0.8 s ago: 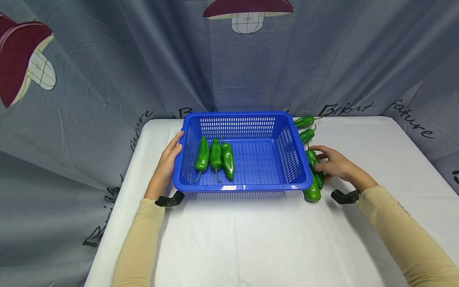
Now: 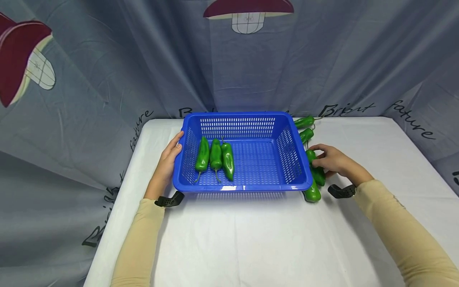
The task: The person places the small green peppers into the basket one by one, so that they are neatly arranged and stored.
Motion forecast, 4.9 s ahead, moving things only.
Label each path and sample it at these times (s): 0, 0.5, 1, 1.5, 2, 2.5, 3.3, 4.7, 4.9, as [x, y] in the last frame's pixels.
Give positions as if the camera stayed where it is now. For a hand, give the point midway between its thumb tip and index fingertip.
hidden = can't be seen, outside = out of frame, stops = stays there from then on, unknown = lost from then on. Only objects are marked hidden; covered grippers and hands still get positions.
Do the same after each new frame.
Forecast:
small green pepper: [316, 167] [321, 164] [328, 144] [307, 132] [278, 139] [258, 149] [245, 155] [238, 158] [239, 158]
right hand: [316, 156] [324, 153] [332, 132] [311, 118] [280, 128] [259, 139] [247, 145] [243, 148] [244, 148]

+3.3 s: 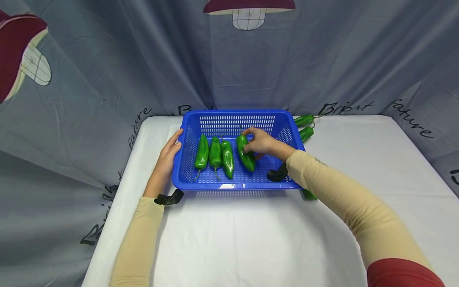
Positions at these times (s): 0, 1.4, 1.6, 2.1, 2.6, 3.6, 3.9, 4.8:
right hand: [247, 144] [243, 147] [244, 146] [268, 128] [308, 110] [327, 153] [325, 161] [318, 163]

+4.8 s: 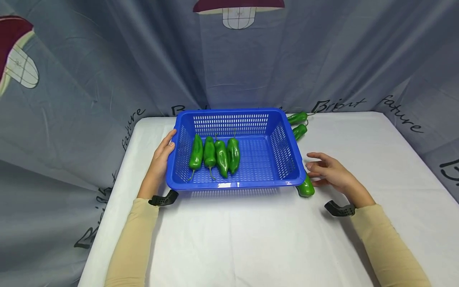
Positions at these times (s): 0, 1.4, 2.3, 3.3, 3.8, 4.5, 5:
small green pepper: [306, 186] [305, 185] [307, 171] [311, 143] [280, 134] [258, 141] [249, 149]
right hand: [311, 160] [303, 163] [312, 157] [317, 126] [286, 118] [261, 126] [251, 135]

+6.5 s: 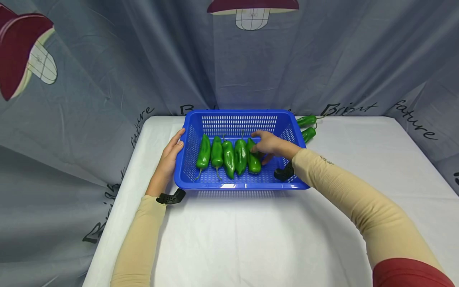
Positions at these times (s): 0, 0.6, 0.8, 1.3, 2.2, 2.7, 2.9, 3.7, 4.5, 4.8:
right hand: [255, 144] [268, 129] [277, 119] [313, 103] [347, 116] [341, 127] [337, 130] [319, 130] [314, 129] [315, 130]

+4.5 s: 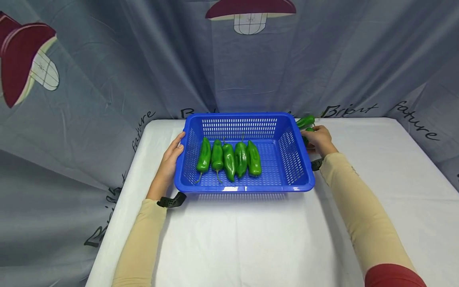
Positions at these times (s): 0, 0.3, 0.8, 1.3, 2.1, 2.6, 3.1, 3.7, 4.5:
small green pepper: [306, 138] [307, 138] [309, 140] [314, 144] [321, 148] [318, 138] [297, 141] [274, 149] [267, 156]
right hand: [314, 130] [315, 132] [318, 132] [326, 134] [328, 136] [324, 123] [302, 125] [275, 134] [268, 144]

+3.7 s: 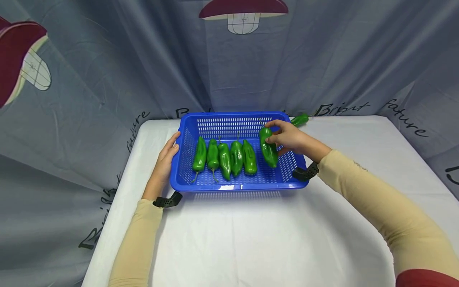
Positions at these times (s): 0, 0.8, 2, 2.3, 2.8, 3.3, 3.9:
small green pepper: [268, 147] [263, 155] stops
right hand: [270, 133] [263, 142] [262, 145] [262, 145] [270, 134] [297, 117] [322, 118]

